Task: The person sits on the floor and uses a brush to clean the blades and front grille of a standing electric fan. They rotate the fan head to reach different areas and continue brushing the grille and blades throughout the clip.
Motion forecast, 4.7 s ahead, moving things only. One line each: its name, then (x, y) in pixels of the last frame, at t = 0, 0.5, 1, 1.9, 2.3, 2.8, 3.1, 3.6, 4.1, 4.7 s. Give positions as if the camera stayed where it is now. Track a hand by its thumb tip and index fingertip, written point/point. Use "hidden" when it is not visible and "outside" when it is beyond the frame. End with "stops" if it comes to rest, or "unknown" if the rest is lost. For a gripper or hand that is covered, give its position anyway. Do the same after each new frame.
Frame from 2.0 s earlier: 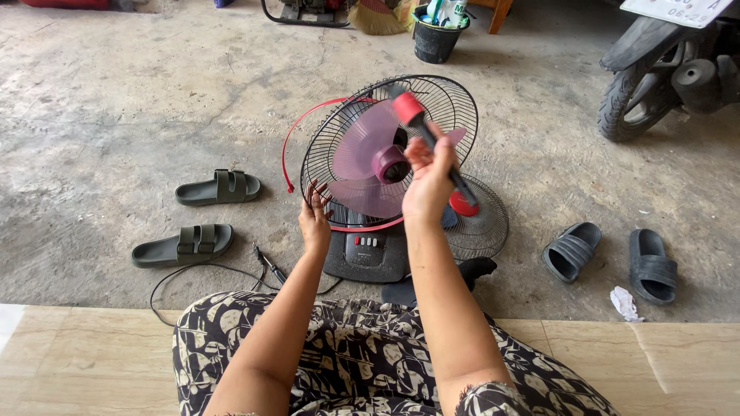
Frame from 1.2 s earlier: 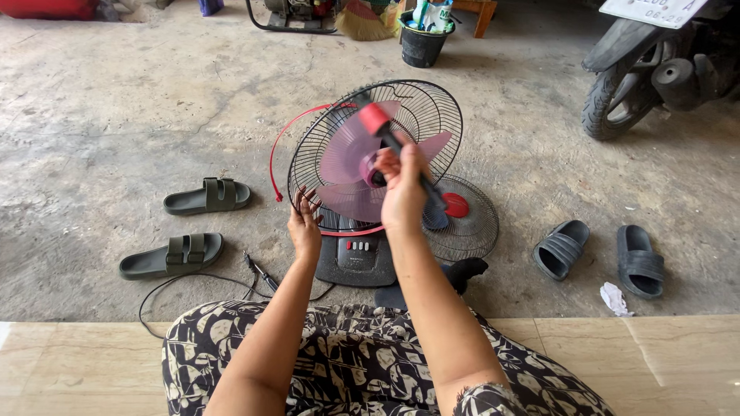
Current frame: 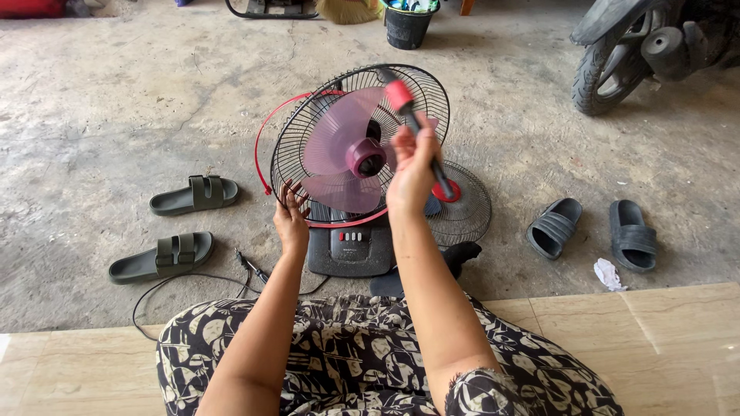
red and black brush: (414, 127) (428, 125) (417, 136) (407, 138) (399, 141) (394, 140) (399, 134) (391, 141) (383, 141) (372, 130)
left hand: (290, 194)/(290, 183) (291, 194)/(289, 183) (290, 193)/(290, 183) (290, 194)/(290, 183) (291, 194)/(291, 183) (289, 193)/(289, 184) (289, 194)/(285, 183) (289, 187)/(283, 174) (276, 147)/(276, 120) (277, 158)/(267, 113)
right hand: (430, 129)/(417, 114) (434, 122)/(427, 109) (418, 135)/(414, 123) (409, 133)/(403, 122) (396, 134)/(390, 126) (388, 133)/(383, 128) (408, 125)/(394, 118) (395, 136)/(386, 131) (388, 133)/(377, 128) (387, 132)/(373, 122)

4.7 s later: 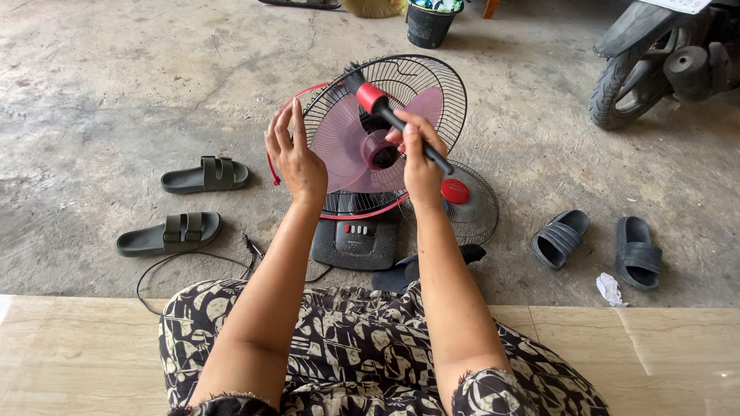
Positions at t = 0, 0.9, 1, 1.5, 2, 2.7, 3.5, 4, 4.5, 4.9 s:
red and black brush: (397, 124) (382, 145) (385, 143) (381, 133) (398, 125) (385, 139) (389, 148) (395, 146) (398, 129) (397, 133)
left hand: (298, 144)/(295, 99) (323, 134)/(323, 86) (323, 132)/(324, 85) (325, 129)/(325, 85) (325, 132)/(326, 86) (324, 133)/(325, 86) (329, 138)/(330, 92) (383, 179)/(376, 142) (387, 180)/(376, 145) (387, 174)/(375, 140)
right hand: (411, 127)/(398, 117) (385, 139)/(376, 136) (390, 136)/(380, 132) (396, 131)/(381, 124) (403, 128)/(393, 116) (391, 137)/(383, 129) (395, 144)/(390, 136) (396, 142)/(392, 133) (398, 143)/(395, 128) (412, 141)/(397, 131)

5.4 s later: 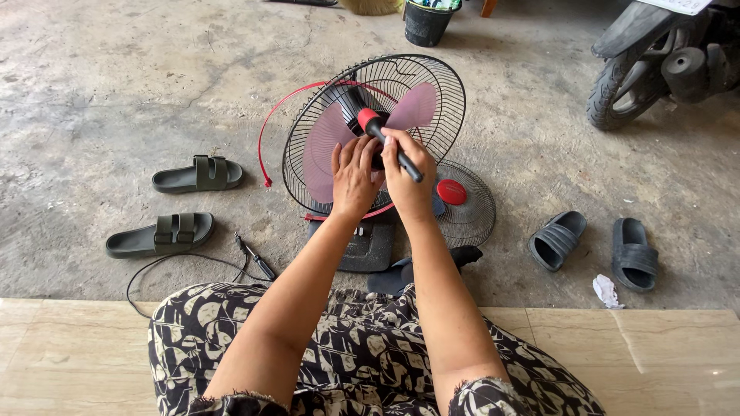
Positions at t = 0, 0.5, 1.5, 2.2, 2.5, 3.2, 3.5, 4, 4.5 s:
black electric fan with pink blades: (365, 158) (368, 159) (370, 154) (368, 156) (368, 156) (372, 155) (366, 154) (347, 158) (340, 164)
red and black brush: (386, 140) (391, 140) (415, 122) (429, 124) (417, 138) (427, 151) (432, 152) (436, 154) (405, 159)
left hand: (383, 169)/(374, 137) (380, 171)/(379, 138) (384, 162)/(391, 129) (384, 166)/(389, 131) (379, 168)/(388, 133) (402, 168)/(353, 145) (387, 168)/(354, 142) (356, 172)/(329, 134) (355, 176)/(323, 140)
right hand: (390, 135)/(385, 128) (391, 140)/(388, 132) (413, 133)/(416, 116) (436, 132)/(431, 118) (421, 130)/(412, 124) (434, 155)/(428, 143) (439, 156)/(432, 144) (439, 159)/(437, 145) (416, 154)/(406, 147)

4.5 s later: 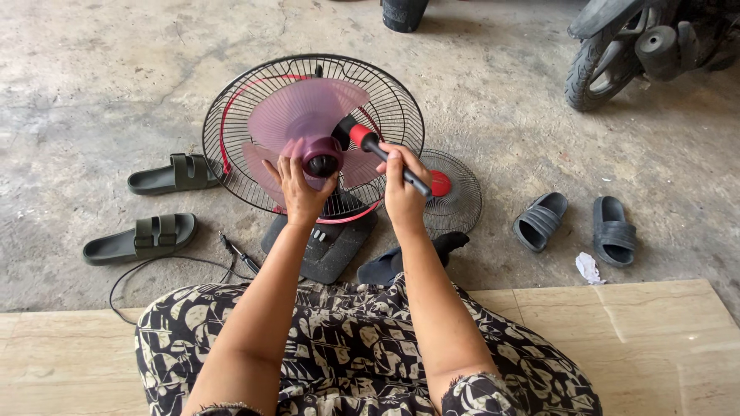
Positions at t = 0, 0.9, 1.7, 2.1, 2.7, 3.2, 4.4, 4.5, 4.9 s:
red and black brush: (385, 156) (397, 164) (400, 168) (406, 165) (418, 168) (419, 177) (412, 173) (403, 171) (411, 174)
left hand: (337, 175)/(301, 139) (359, 186)/(355, 159) (353, 168)/(360, 156) stops
right hand: (395, 150)/(385, 143) (402, 165)/(397, 153) (399, 183)/(398, 170) (405, 182)/(401, 168) (416, 182)/(413, 169) (417, 187)/(414, 175) (420, 176)/(411, 167) (419, 171)/(404, 165) (428, 171)/(411, 169)

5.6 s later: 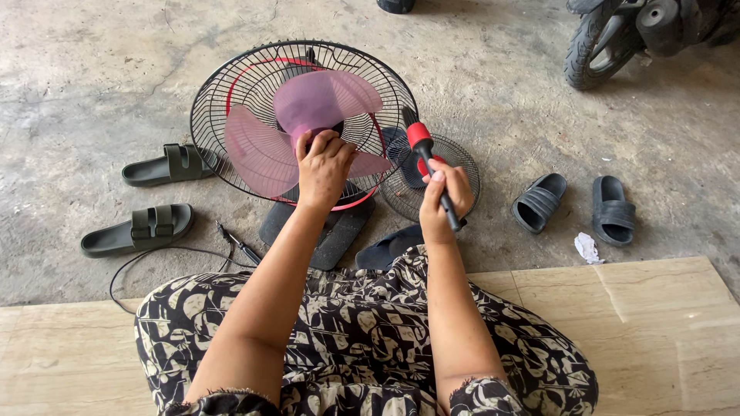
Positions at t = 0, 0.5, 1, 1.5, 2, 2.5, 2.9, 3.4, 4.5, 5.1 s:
black electric fan with pink blades: (310, 149) (309, 148) (315, 154) (318, 151) (327, 139) (310, 142) (305, 145) (308, 142) (329, 143) (318, 138)
red and black brush: (431, 168) (420, 175) (408, 191) (371, 203) (370, 217) (341, 228) (358, 233) (355, 216) (352, 181) (372, 165)
left hand: (352, 156)/(352, 146) (350, 161)/(344, 134) (295, 185)/(247, 179) (279, 194)/(260, 195) (279, 170)/(258, 160) (284, 181)/(270, 176) (316, 203)/(291, 201) (314, 199)/(302, 195) (303, 191)/(310, 193) (297, 180)/(289, 161)
right hand: (438, 170)/(430, 165) (429, 168)/(419, 164) (413, 170)/(423, 156) (379, 173)/(380, 162) (375, 192)/(384, 176) (341, 208)/(356, 191) (355, 215)/(359, 210) (353, 173)/(353, 164) (340, 177)/(358, 160) (375, 166)/(371, 161)

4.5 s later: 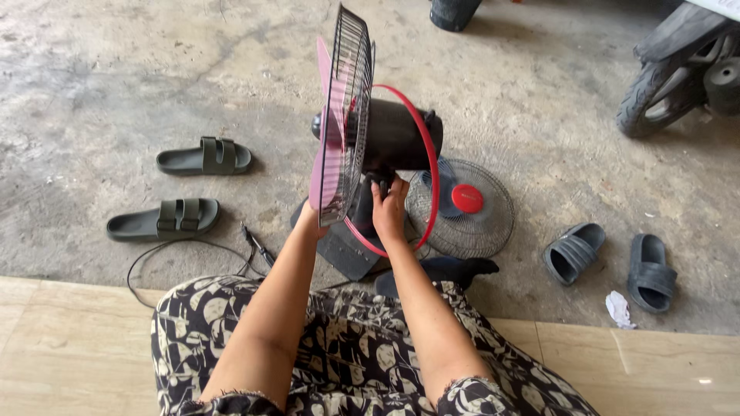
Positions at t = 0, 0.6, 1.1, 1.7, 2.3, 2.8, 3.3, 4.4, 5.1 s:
red and black brush: (384, 191) (415, 184) (414, 204) (393, 200) (374, 220) (391, 205) (393, 174) (385, 211) (376, 188)
left hand: (332, 191)/(338, 194) (335, 187)/(330, 166) (334, 176)/(341, 172) (326, 173)/(333, 170) (329, 176)/(337, 171) (329, 172)/(333, 169) (329, 175)/(335, 171) (324, 169)/(328, 169) (332, 149)/(334, 144)
right hand: (372, 184)/(393, 170) (418, 185)/(414, 179) (428, 197)/(415, 193) (395, 209)/(391, 203) (376, 199)/(366, 200) (391, 194)/(379, 190) (390, 195)/(386, 181) (386, 197)/(373, 191) (377, 180)/(369, 172)

